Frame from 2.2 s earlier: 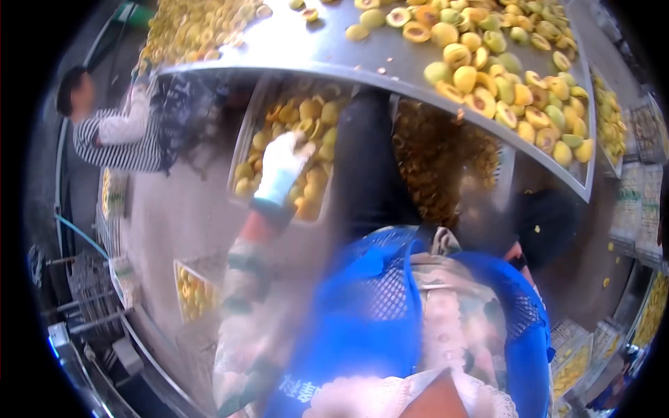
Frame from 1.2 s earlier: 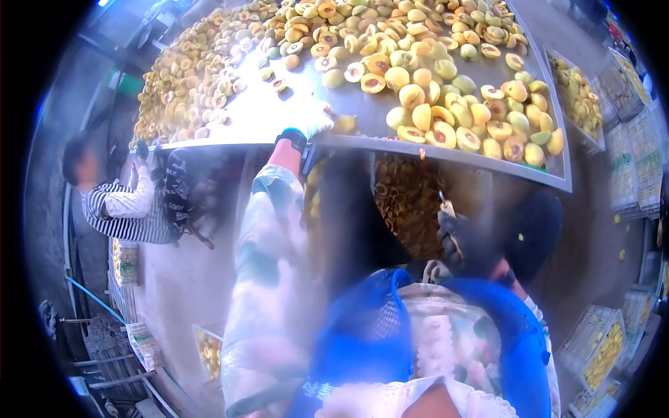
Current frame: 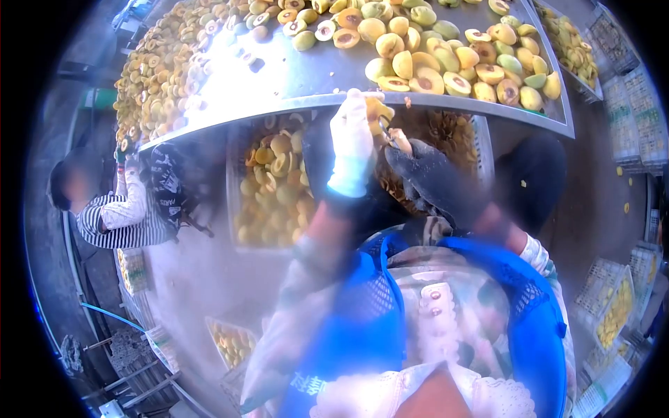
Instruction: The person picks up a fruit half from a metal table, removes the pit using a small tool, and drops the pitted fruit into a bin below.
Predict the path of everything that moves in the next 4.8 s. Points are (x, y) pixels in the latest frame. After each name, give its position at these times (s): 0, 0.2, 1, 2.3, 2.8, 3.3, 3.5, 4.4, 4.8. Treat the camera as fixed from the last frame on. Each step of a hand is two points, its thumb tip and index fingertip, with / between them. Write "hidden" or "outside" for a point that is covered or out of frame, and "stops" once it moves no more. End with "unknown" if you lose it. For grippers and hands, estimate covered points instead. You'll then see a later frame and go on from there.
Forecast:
small pitting tool with wooden handle: (399, 140) (400, 144) (475, 149) (434, 126) (433, 111) (400, 125) (399, 131) (406, 166) (418, 152)
yellow peach half: (377, 113) (387, 126) (260, 168) hidden hidden hidden hidden hidden hidden
yellow peach half: (346, 39) (346, 39) hidden (349, 22) (334, 41) (370, 105) (377, 116) (389, 133) (383, 120)
left hand: (345, 92)/(381, 101) (363, 99)/(394, 113) (242, 161)/(252, 155) (351, 40)/(338, 28) (324, 30)/(337, 29) (342, 80)/(373, 79) (347, 86)/(386, 95) (373, 104)/(389, 101) (359, 102)/(377, 83)
right hand: (395, 177)/(385, 160) (400, 179)/(386, 159) (494, 173)/(482, 159) (435, 136)/(437, 151) (433, 120)/(431, 140) (393, 143)/(391, 152) (393, 151)/(393, 160) (401, 183)/(403, 168) (413, 169)/(412, 185)

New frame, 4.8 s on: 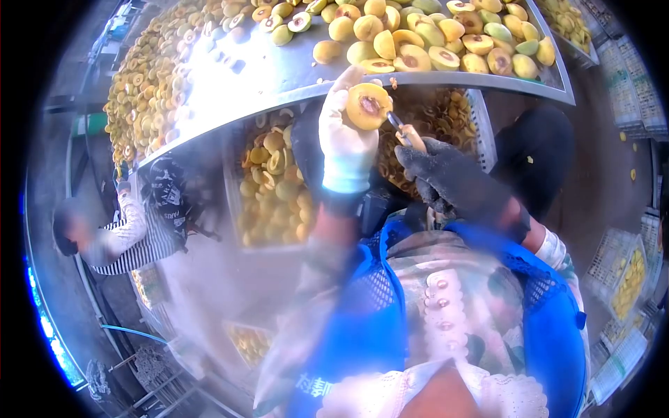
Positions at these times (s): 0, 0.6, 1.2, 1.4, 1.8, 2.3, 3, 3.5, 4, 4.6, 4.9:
small pitting tool with wooden handle: (408, 135) (413, 130) (419, 124) (418, 132) (409, 138) (401, 160) (417, 151) (427, 145) (412, 120) (406, 115) (412, 129)
yellow peach half: (368, 106) (394, 110) (399, 102) (405, 109) (410, 122) (335, 103) hidden hidden hidden hidden hidden
yellow peach half: (327, 52) (327, 52) (327, 52) (327, 52) (327, 52) (327, 52) (327, 52) (332, 59) (339, 69) (383, 100) (390, 113)
left hand: (338, 91)/(355, 68) (381, 93)/(373, 87) (389, 87)/(394, 68) (391, 70)/(416, 90) (390, 79)/(424, 105) (302, 86)/(335, 80) (244, 157)/(238, 158) (331, 61)/(328, 46) (314, 59)/(340, 52) (367, 80)/(395, 87) (398, 102)/(402, 108)
right hand: (404, 154)/(405, 170) (407, 143)/(404, 167) (406, 146)/(406, 169) (408, 152)/(411, 175) (427, 142)/(422, 181) (413, 192)/(411, 180) (417, 158)/(426, 169) (425, 150)/(430, 168) (417, 156)/(405, 146) (404, 152)/(398, 149) (407, 162)/(397, 140)

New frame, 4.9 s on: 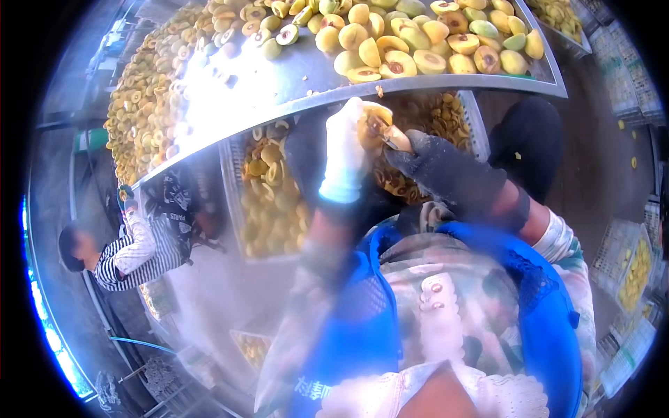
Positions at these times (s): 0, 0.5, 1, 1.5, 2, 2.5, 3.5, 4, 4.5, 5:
small pitting tool with wooden handle: (395, 137) (399, 144) (395, 143) (383, 143) (391, 149) (401, 156) (414, 147) (412, 130) (395, 123) (404, 138)
yellow peach half: (373, 123) (378, 132) (375, 128) (374, 126) (383, 134) (308, 141) hidden hidden hidden hidden
pale greenish-yellow peach half: (349, 63) (349, 63) (349, 63) (349, 63) (349, 63) (349, 63) (352, 61) (326, 67) (364, 103) (388, 119)
left hand: (379, 111)/(384, 117) (348, 103)/(388, 108) (353, 110)/(373, 105) (347, 107)/(371, 107) (360, 105)/(385, 114) (275, 123)/(302, 120) (344, 65)/(352, 56) (310, 70)/(317, 45) (336, 82)/(354, 75) (364, 95)/(385, 95)
right hand: (392, 170)/(381, 149) (401, 174)/(393, 164) (400, 173)/(387, 162) (388, 178)/(382, 177) (392, 158)/(395, 181) (409, 161)/(414, 175) (412, 155)/(415, 175) (410, 143)/(405, 155) (391, 141)/(384, 156) (393, 174)/(389, 151)

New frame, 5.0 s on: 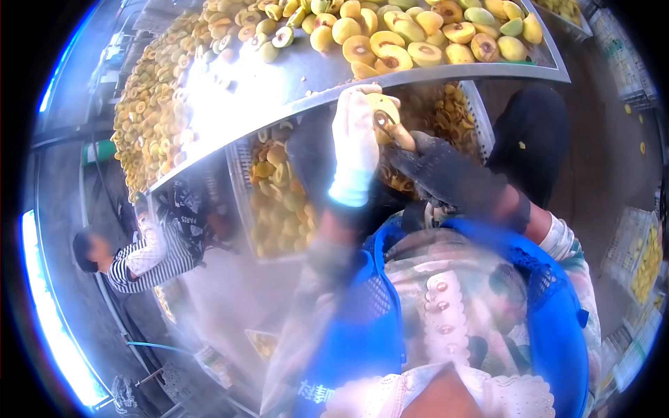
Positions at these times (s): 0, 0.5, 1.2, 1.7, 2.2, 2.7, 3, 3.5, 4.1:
small pitting tool with wooden handle: (398, 134) (411, 146) (412, 136) (412, 131) (409, 134) (421, 139) (418, 141) (421, 133) (419, 143)
pale greenish-yellow peach half: (383, 116) (394, 131) (394, 117) (397, 116) (402, 111) (412, 123) (407, 122) (410, 119) (417, 127)
left hand: (355, 93)/(378, 91) (375, 102)/(396, 102) (372, 97)/(377, 89) (377, 84)/(402, 86) (380, 87)/(391, 84) (393, 99)/(409, 97) (383, 88)/(415, 98) (385, 91)/(410, 88) (407, 90)/(423, 108)
right hand: (390, 171)/(384, 148) (406, 173)/(396, 140) (403, 171)/(393, 145) (396, 163)/(393, 141) (404, 158)/(404, 175) (426, 159)/(426, 183) (414, 177)/(417, 189) (439, 161)/(419, 162) (425, 161)/(430, 186)

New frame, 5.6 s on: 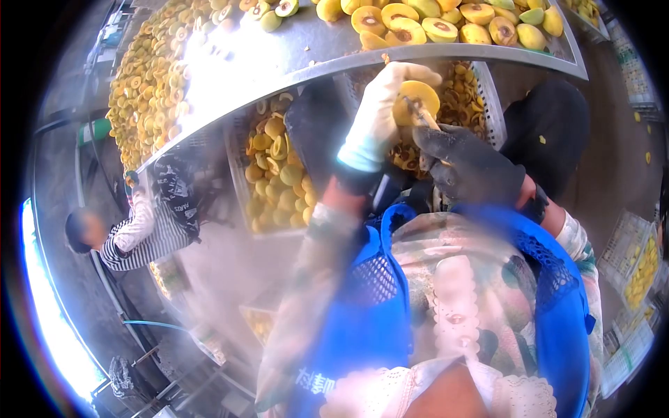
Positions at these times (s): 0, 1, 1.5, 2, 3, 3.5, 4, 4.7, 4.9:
small pitting tool with wooden handle: (423, 117) (430, 135) (430, 136) (427, 129) (434, 96) (433, 115) (462, 99) stops
pale greenish-yellow peach half: (415, 103) (429, 115) (425, 115) (414, 105) hidden hidden hidden hidden hidden
left hand: (383, 59)/(429, 76) (430, 75)/(444, 109) (410, 77)/(436, 103) (380, 77)/(415, 87) (280, 200)/(267, 190) (417, 103)/(424, 89) (415, 103)/(416, 81) (365, 49)/(336, 28) (387, 36)/(360, 45)
right hand: (423, 132)/(419, 154) (436, 185)/(417, 145) (449, 181)/(425, 145) (441, 163)/(420, 138) (427, 115)/(429, 123) (428, 134)/(425, 141) (448, 115)/(439, 115) (453, 108)/(453, 125) (452, 109)/(451, 124)

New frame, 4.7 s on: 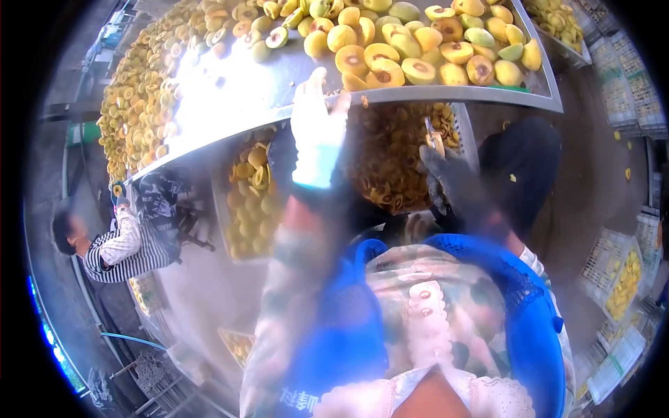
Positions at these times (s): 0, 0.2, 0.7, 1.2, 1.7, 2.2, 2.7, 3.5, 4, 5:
small pitting tool with wooden handle: (435, 141) (433, 139) (424, 136) (392, 144) (394, 147) (396, 158) (389, 162) (407, 154) (401, 167) (398, 141)
yellow peach half: (355, 83) (358, 84) (331, 88) (364, 121) (372, 132) (377, 141) (369, 147) (341, 150) hidden hidden
yellow peach half: (352, 60) (352, 60) (352, 60) (352, 60) (352, 60) (352, 60) (352, 60) (352, 60) (352, 60) (330, 91)
left hand: (345, 93)/(320, 71) (367, 77)/(342, 85) (319, 76)/(334, 70) (345, 101)/(359, 95) (362, 113)/(365, 108) (359, 121)/(371, 114) (355, 108)/(386, 113) (321, 124)/(349, 125) (247, 195)/(243, 195) (324, 80)/(331, 68)
right hand: (425, 151)/(424, 166) (424, 151)/(423, 165) (412, 146)/(415, 161) (385, 162)/(383, 173) (384, 187)/(379, 177) (385, 199)/(378, 184) (385, 199)/(385, 195) (398, 178)/(403, 197) (400, 176)/(408, 186) (393, 161)/(389, 168)

